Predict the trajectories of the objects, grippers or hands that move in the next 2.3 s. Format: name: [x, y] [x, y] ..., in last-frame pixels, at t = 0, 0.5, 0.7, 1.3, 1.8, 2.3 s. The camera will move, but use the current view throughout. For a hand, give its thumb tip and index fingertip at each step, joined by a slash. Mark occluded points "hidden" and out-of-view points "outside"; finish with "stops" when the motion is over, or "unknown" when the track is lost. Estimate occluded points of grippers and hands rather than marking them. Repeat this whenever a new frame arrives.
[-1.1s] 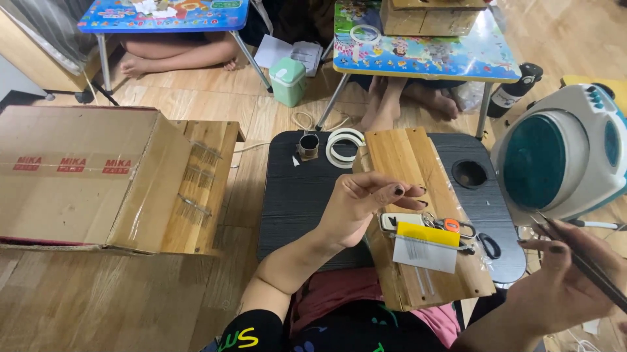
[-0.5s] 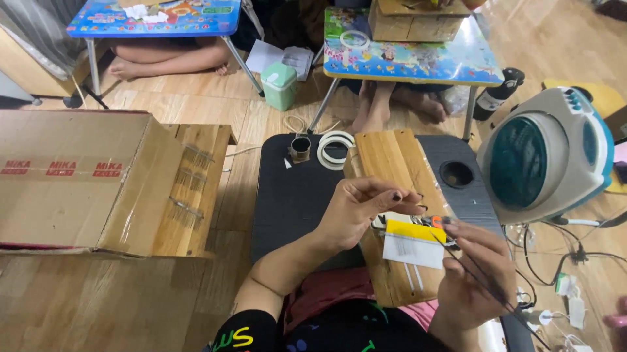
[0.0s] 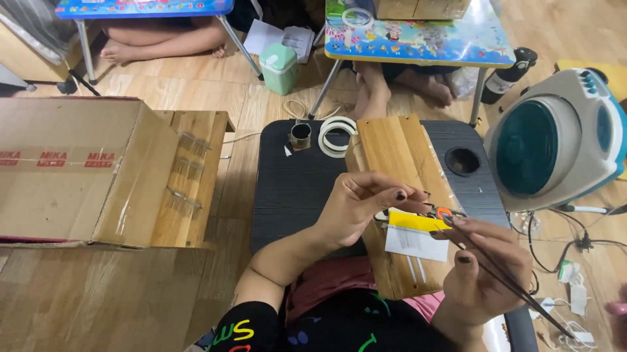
metal tweezers: [509, 284] [502, 284] [507, 280] [501, 269] [504, 261] [500, 255]
left hand: [401, 197]/[411, 193] [404, 198]/[413, 195] [405, 200]/[415, 197] [403, 206]/[413, 200] [410, 216]/[420, 215] [413, 219]/[418, 221]
right hand: [470, 251]/[480, 237] [459, 250]/[467, 237] [467, 246]/[477, 235] [487, 275]/[482, 256] [478, 262]/[478, 244] [472, 254]/[467, 238]

